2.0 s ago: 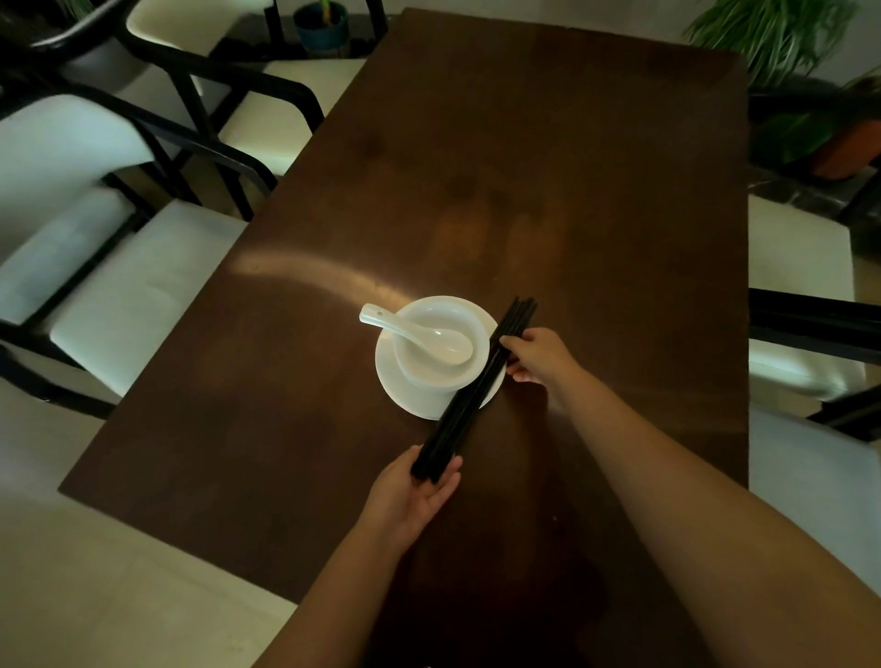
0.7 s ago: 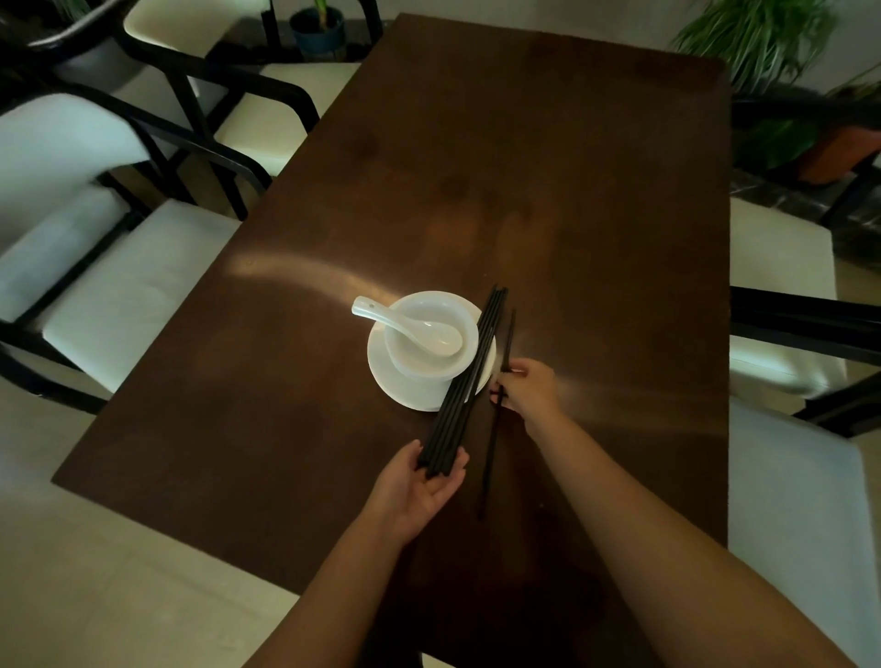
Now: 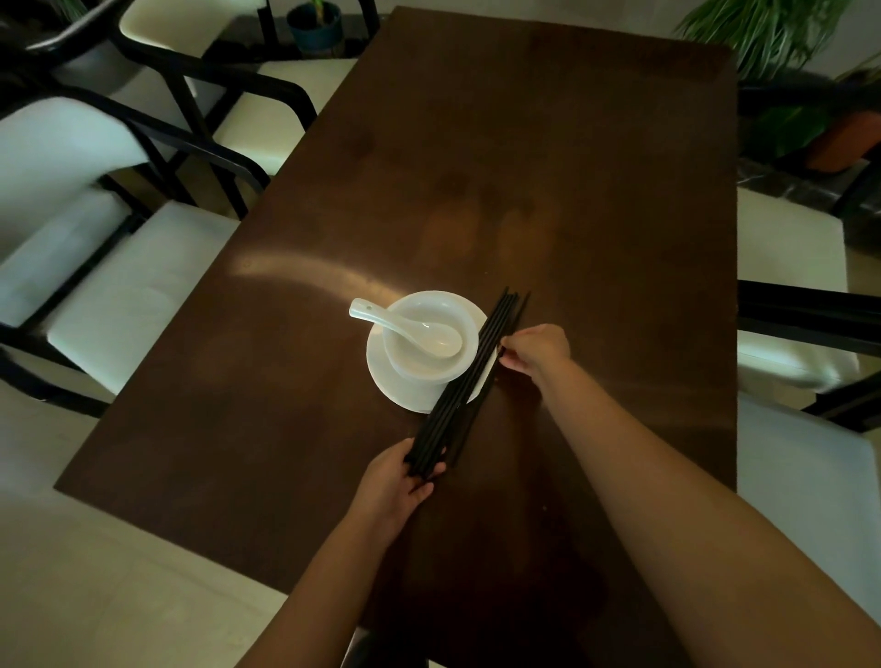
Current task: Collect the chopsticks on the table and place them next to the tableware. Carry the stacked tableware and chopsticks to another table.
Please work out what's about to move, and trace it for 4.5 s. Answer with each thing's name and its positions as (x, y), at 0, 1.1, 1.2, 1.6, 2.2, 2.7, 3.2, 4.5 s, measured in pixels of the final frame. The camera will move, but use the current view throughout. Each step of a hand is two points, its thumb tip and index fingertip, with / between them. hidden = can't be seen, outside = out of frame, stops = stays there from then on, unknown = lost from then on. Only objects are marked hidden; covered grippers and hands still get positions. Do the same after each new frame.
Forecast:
bundle of black chopsticks: (463, 384) (465, 385) (465, 384) (468, 384) (471, 383) (505, 399) (584, 492) hidden
white plate: (431, 354) (431, 354) (431, 354) (431, 354) (430, 353) (462, 361) (541, 427) hidden
small white bowl: (431, 339) (431, 339) (431, 339) (431, 339) (433, 343) (469, 355) (561, 427) hidden
white ceramic soup spoon: (407, 328) (407, 328) (407, 328) (407, 328) (409, 332) (449, 339) (544, 395) hidden
left hand: (413, 441)/(429, 437) (416, 440)/(427, 441) (409, 439)/(424, 443) (322, 366)/(333, 365) (375, 342)/(384, 333) (410, 347)/(419, 336) (480, 389)/(494, 373) unknown
right hand: (503, 343)/(512, 338) (492, 364)/(488, 365) (487, 369)/(482, 367) (483, 372)/(487, 368) (474, 377)/(482, 369) (512, 392)/(520, 388) (596, 484)/(606, 478) unknown

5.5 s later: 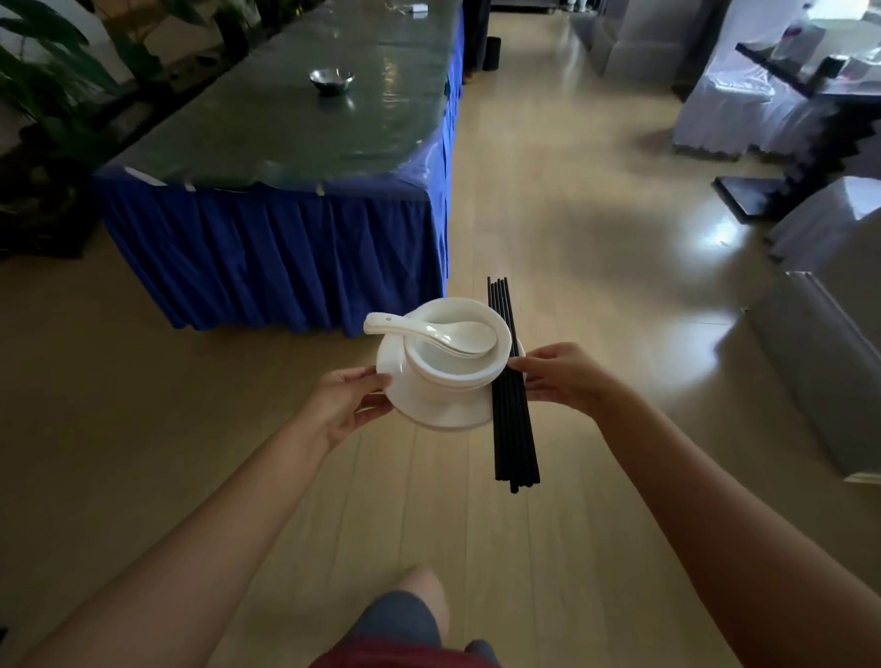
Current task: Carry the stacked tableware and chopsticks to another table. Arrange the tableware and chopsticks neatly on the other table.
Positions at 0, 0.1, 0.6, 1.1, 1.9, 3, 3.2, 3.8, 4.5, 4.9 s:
bundle of black chopsticks: (509, 384) (523, 344) (559, 214) (532, 129) (432, 79) (390, 111) (389, 111) (389, 111) (390, 91) (361, 69)
white plate: (449, 369) (469, 331) (517, 205) (499, 132) (409, 94) (381, 138) stops
small white bowl: (457, 343) (479, 304) (527, 175) (507, 103) (411, 68) (381, 113) stops
white ceramic soup spoon: (432, 332) (457, 291) (512, 162) (497, 95) (404, 62) (378, 109) stops
left hand: (393, 374)/(397, 365) (417, 337)/(420, 329) (479, 198)/(484, 193) (477, 133)/(478, 128) (399, 93)/(398, 90) (382, 131)/(379, 135) (379, 131)/(379, 135) (411, 116)/(413, 119) (409, 95)/(410, 95) (384, 73)/(383, 76)
right hand: (508, 358)/(511, 368) (522, 322)/(526, 333) (560, 186)/(561, 196) (531, 110)/(533, 115) (427, 71)/(433, 70) (388, 113)/(387, 119) (387, 113)/(386, 118) (361, 102)/(362, 109) (354, 87)/(354, 89) (319, 59)/(319, 61)

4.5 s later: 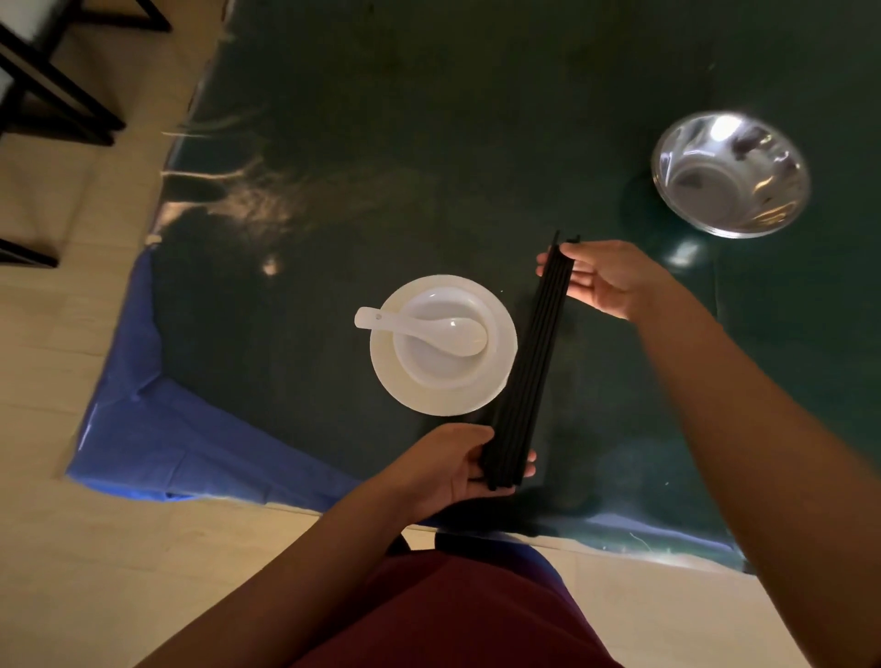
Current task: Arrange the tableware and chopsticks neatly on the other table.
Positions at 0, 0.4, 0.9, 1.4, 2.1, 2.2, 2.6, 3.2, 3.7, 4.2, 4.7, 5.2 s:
bundle of black chopsticks: (533, 364) (426, 252) (281, 215) (279, 181) stops
white ceramic soup spoon: (423, 329) (423, 329) (423, 329) (423, 329) (423, 329) (423, 329) (423, 329) (423, 329) (423, 329) (418, 329) (402, 291) (355, 178)
left hand: (492, 435)/(524, 439) (385, 335)/(421, 336) (242, 254)/(274, 263) (249, 231)/(264, 234) (288, 260)/(249, 222) (291, 258)/(262, 220) (269, 274)/(271, 225) (278, 259)/(287, 236) (361, 274)/(364, 264) (377, 317)/(391, 321) (352, 292)/(364, 282) (333, 216)/(341, 216)
right hand: (557, 250)/(547, 252) (449, 106)/(439, 110) (303, 118)/(297, 120) (295, 108)/(301, 110) (296, 118)/(322, 118) (287, 126)/(313, 126) (275, 142)/(300, 122) (277, 131)/(298, 113) (460, 251)/(445, 235) (465, 328)/(457, 317) (447, 273)/(443, 259) (361, 144)/(365, 139)

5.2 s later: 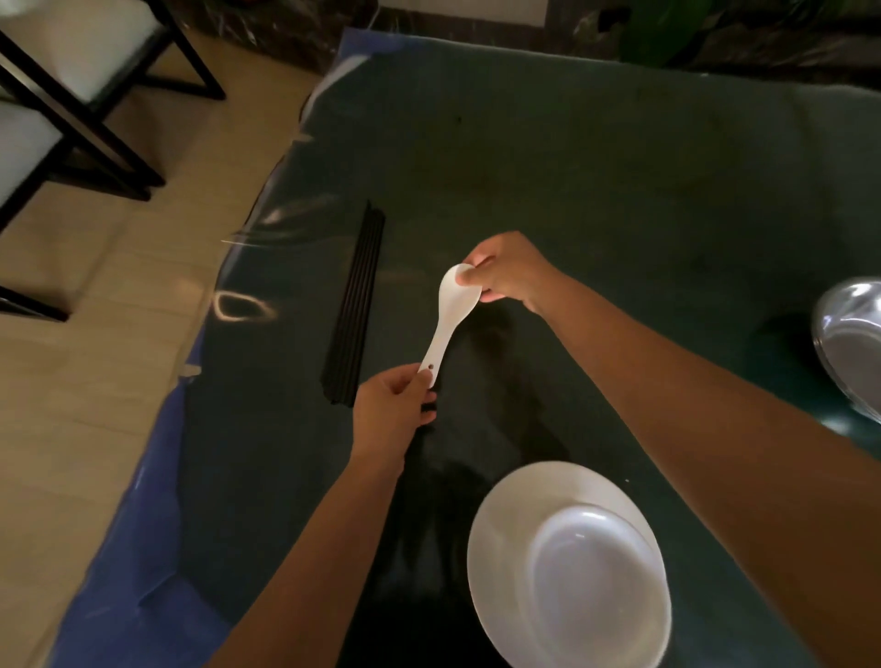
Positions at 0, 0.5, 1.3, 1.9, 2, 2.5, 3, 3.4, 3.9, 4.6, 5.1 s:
white plate: (567, 572) (567, 572) (567, 572) (567, 572) (567, 572) (567, 572) (567, 572) (567, 572) (559, 564) (563, 559) (675, 435)
small white bowl: (595, 588) (595, 588) (595, 588) (588, 569) (592, 552) (563, 326) (547, 312) stops
white ceramic soup spoon: (449, 320) (431, 291) stops
left hand: (423, 370)/(431, 367) (417, 331)/(423, 339) (558, 648)/(555, 510) (528, 637)/(546, 557) (532, 619)/(547, 543) (520, 374)/(522, 325) (509, 354)/(522, 296) (509, 412)/(495, 359) (508, 609)/(482, 529) (479, 571)/(480, 536) (606, 431)/(613, 413)
right hand: (459, 279)/(461, 270) (435, 254)/(442, 249) (611, 561)/(619, 488) (647, 614)/(642, 553) (653, 597)/(645, 539) (612, 344)/(609, 306) (586, 328)/(583, 300) (649, 426)/(659, 393) (637, 611)/(657, 541) (664, 616)/(644, 554) (773, 469)/(765, 432)

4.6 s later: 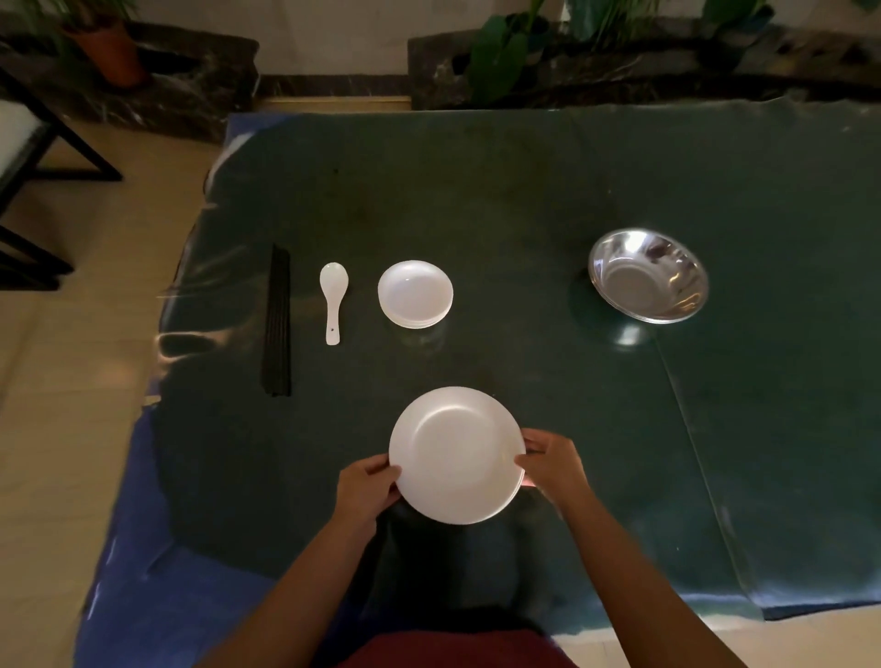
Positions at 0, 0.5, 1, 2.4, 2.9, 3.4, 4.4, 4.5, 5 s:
white plate: (457, 455) (513, 354) (518, 314) (514, 290) (514, 281) stops
small white bowl: (416, 293) (416, 293) (416, 293) (416, 293) (416, 293) (416, 293) (398, 266) stops
left hand: (398, 474)/(399, 456) (464, 362)/(466, 349) (474, 325)/(478, 320) (481, 328)/(475, 326) (413, 340)/(407, 341) (407, 336)/(395, 295) (360, 342)/(350, 311) (350, 354)/(343, 323) (338, 361)/(339, 337)
right hand: (521, 466)/(507, 435) (572, 359)/(566, 339) (566, 318)/(561, 298) (553, 315)/(553, 303) (498, 336)/(497, 334) (437, 314)/(442, 289) (426, 278)/(430, 261) (394, 265)/(394, 245) (343, 266)/(328, 266)

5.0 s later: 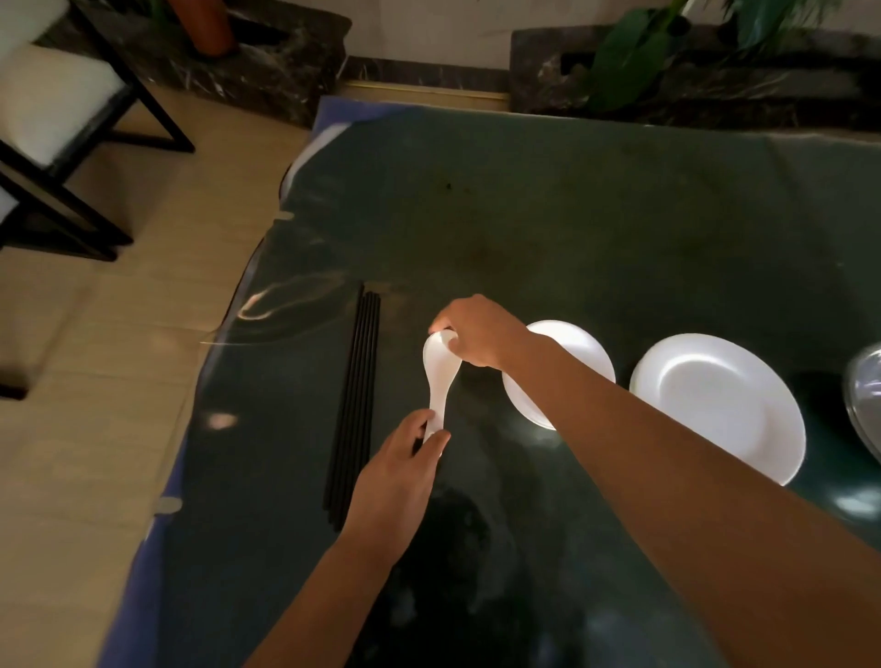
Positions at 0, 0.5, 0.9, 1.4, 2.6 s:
bundle of black chopsticks: (355, 406) (355, 406) (355, 406) (357, 400) (364, 382)
left hand: (433, 479)/(440, 444) (428, 448)/(437, 422) (374, 528)/(389, 447) (355, 529)/(367, 479) (331, 518)/(368, 473)
right hand: (456, 333)/(431, 326) (448, 322)/(429, 306) (405, 295)/(398, 267) (355, 303)/(361, 288) (369, 295)/(369, 276)

